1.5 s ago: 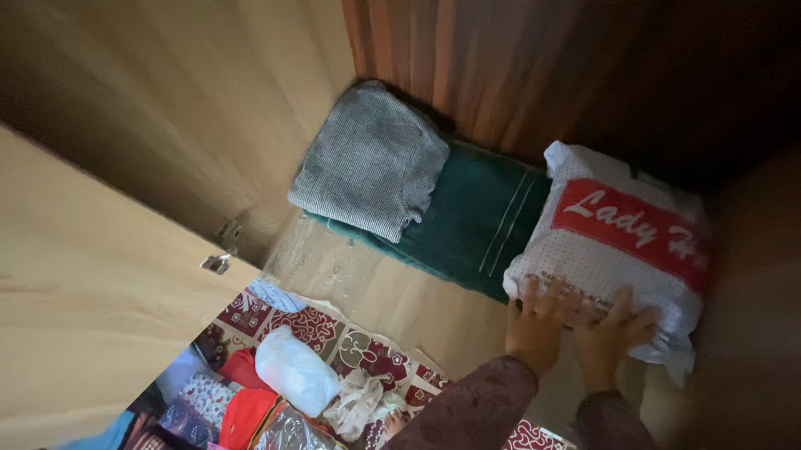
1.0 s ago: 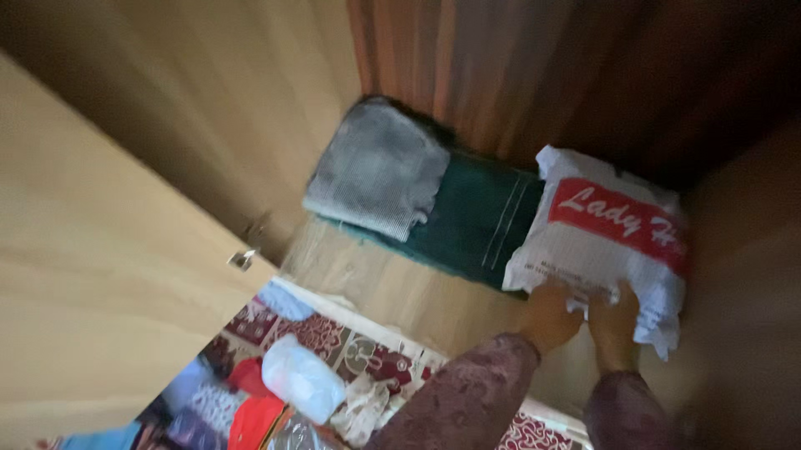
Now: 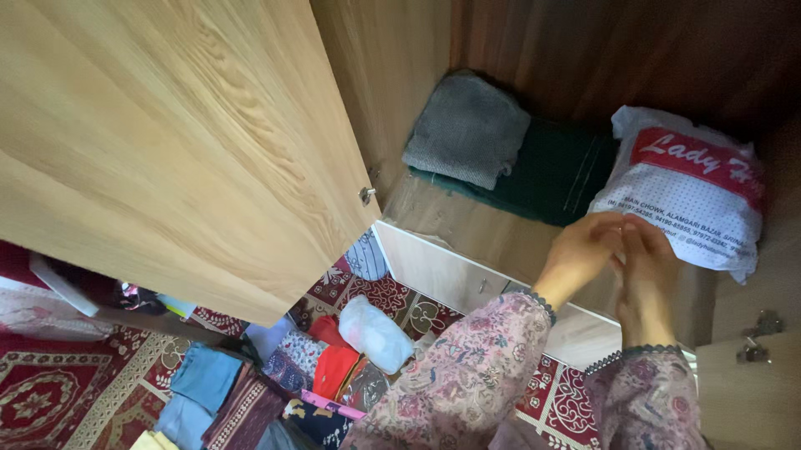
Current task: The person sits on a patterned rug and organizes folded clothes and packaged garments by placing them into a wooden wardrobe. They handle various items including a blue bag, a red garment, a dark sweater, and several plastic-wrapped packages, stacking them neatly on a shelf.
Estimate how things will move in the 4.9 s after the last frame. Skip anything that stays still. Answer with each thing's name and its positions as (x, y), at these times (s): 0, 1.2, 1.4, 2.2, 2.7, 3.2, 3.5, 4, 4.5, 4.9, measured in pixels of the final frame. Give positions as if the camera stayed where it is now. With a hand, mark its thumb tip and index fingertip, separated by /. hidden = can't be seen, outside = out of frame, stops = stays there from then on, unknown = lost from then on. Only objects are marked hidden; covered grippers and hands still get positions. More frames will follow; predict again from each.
left hand: (611, 235)/(619, 220) (633, 236)/(630, 231) (641, 243)/(638, 236) (690, 236)/(693, 240) (673, 261)/(681, 252) (503, 367)/(508, 340) outside outside outside outside
right hand: (631, 231)/(625, 223) (628, 236)/(644, 235) (632, 237)/(640, 235) (679, 245)/(688, 243) (679, 263)/(690, 246) (512, 352)/(514, 330) outside/(323, 442) outside outside outside

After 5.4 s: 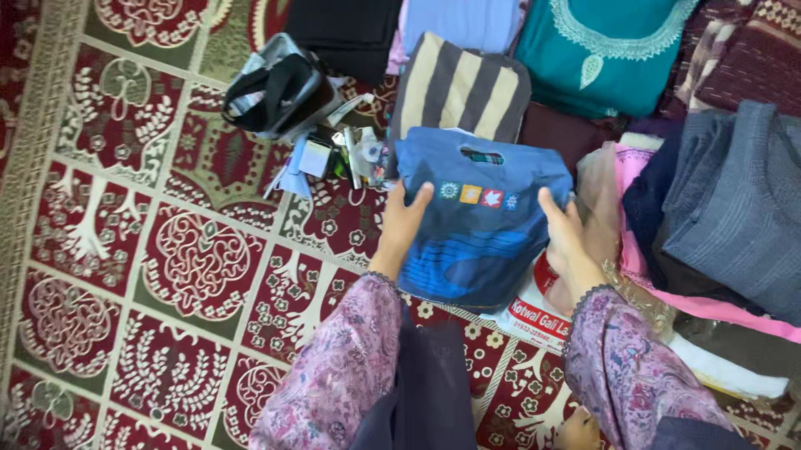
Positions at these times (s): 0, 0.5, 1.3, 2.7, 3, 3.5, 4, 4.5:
blue printed shopping bag: (478, 219) (526, 282) hidden hidden hidden hidden hidden hidden
left hand: (424, 188)/(410, 176) (390, 269)/(398, 270) unknown
right hand: (545, 194)/(547, 189) (697, 325)/(665, 311) unknown

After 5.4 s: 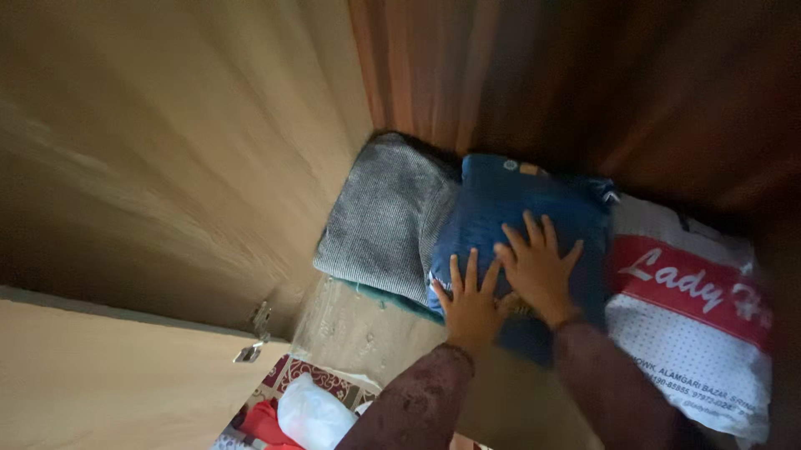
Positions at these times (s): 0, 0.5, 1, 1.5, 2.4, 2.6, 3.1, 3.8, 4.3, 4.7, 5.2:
blue printed shopping bag: (526, 244) (517, 240) (483, 236) (445, 252) (433, 264) (433, 264) (433, 264) (433, 264) (481, 254) (487, 246) (502, 237)
left hand: (516, 293)/(497, 257) (515, 293)/(495, 256) (531, 317)/(514, 274) (454, 311)/(443, 303) (419, 298)/(409, 304) (411, 287)/(403, 285) (440, 271)/(418, 267) (436, 281)/(417, 261) (491, 300)/(467, 268) (493, 317)/(477, 279) (426, 352)/(404, 321)
right hand: (499, 251)/(507, 229) (552, 183)/(576, 174) (484, 181)/(489, 170) (464, 170)/(481, 179) (448, 203)/(456, 185) (431, 196)/(434, 177) (423, 247)/(438, 230) (445, 205)/(451, 181) (519, 206)/(529, 209) (500, 254)/(515, 227) (447, 327)/(463, 298)

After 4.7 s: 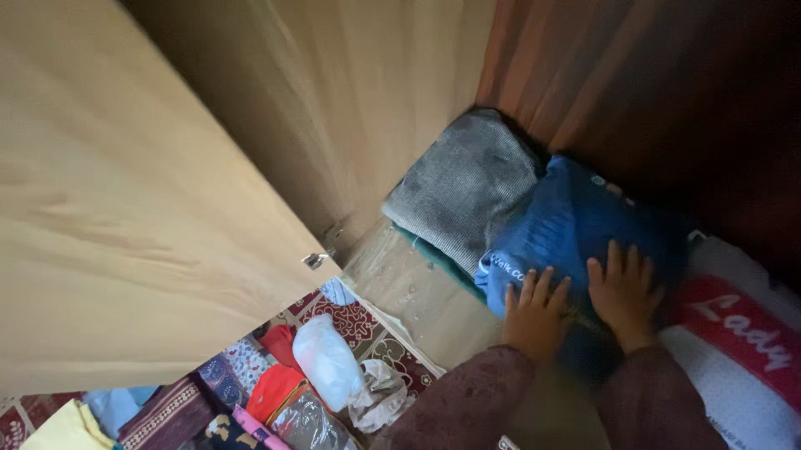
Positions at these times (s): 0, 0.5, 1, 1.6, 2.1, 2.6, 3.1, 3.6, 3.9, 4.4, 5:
left hand: (568, 319)/(567, 276) (505, 323)/(489, 286) (288, 368)/(300, 343) outside outside outside outside outside outside outside outside
right hand: (592, 263)/(616, 243) (528, 309)/(552, 288) (352, 334)/(359, 307) outside outside outside outside outside outside outside/(275, 440) (250, 443)/(256, 440)

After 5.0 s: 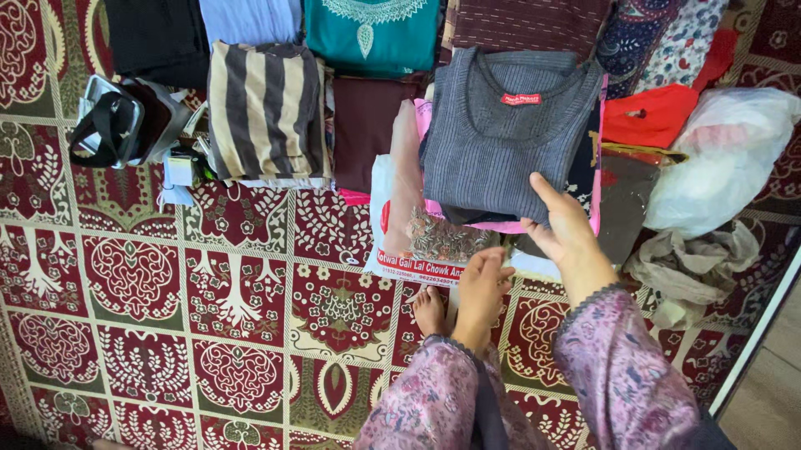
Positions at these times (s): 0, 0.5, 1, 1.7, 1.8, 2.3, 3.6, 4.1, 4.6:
grey ribbed top with red label: (511, 140) (506, 175) (475, 189) (263, 214) (266, 211) (289, 222) stops
grey ribbed leggings: (532, 59) (532, 59) (532, 59) (532, 59) (532, 59) (532, 59) (485, 113) (488, 108) (362, 197)
left hand: (494, 256)/(501, 250) (464, 204)/(460, 194) (454, 234)/(427, 205) (269, 260)/(271, 246) (269, 254)/(271, 240) (287, 246)/(291, 236) (495, 178)/(480, 152) (444, 194)/(454, 184) (325, 244)/(350, 225)
right hand: (536, 177)/(536, 179) (543, 223)/(553, 195) (508, 239)/(523, 198) (320, 226)/(318, 201) (315, 220)/(314, 196) (333, 212)/(337, 196) (521, 128)/(555, 119) (503, 122)/(509, 102) (355, 235)/(349, 211)

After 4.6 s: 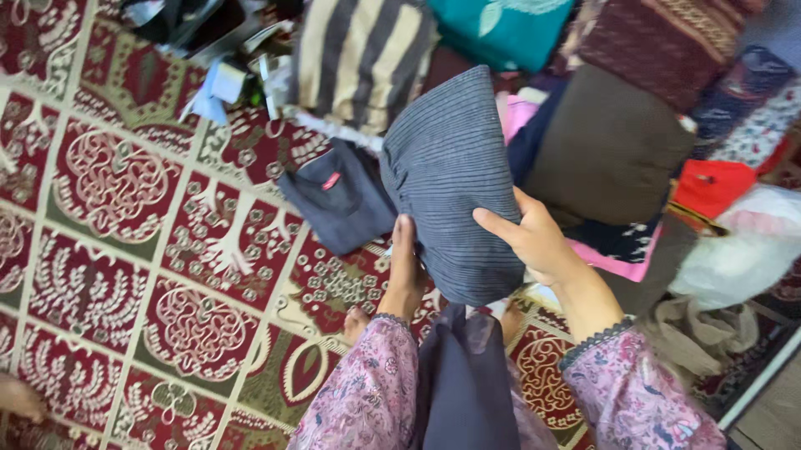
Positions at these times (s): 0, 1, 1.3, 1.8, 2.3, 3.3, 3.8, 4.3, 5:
grey ribbed leggings: (453, 188) (325, 189) stops
red cloth bag: (783, 153) (783, 153) (783, 153) (783, 153) (783, 153) (760, 166) outside outside outside
left hand: (404, 219)/(423, 211) (356, 246)/(359, 240) (452, 245)/(456, 238) (541, 231)/(547, 224) (620, 229)/(626, 226) (683, 207)/(687, 207) (712, 209)/(716, 209) (776, 225)/(775, 201) outside/(781, 105)
right hand: (479, 215)/(471, 191) (433, 215)/(440, 205) (512, 235)/(516, 228) (621, 270)/(623, 265) (675, 283)/(676, 280) (716, 178)/(711, 175) (784, 159)/(789, 152) outside outside

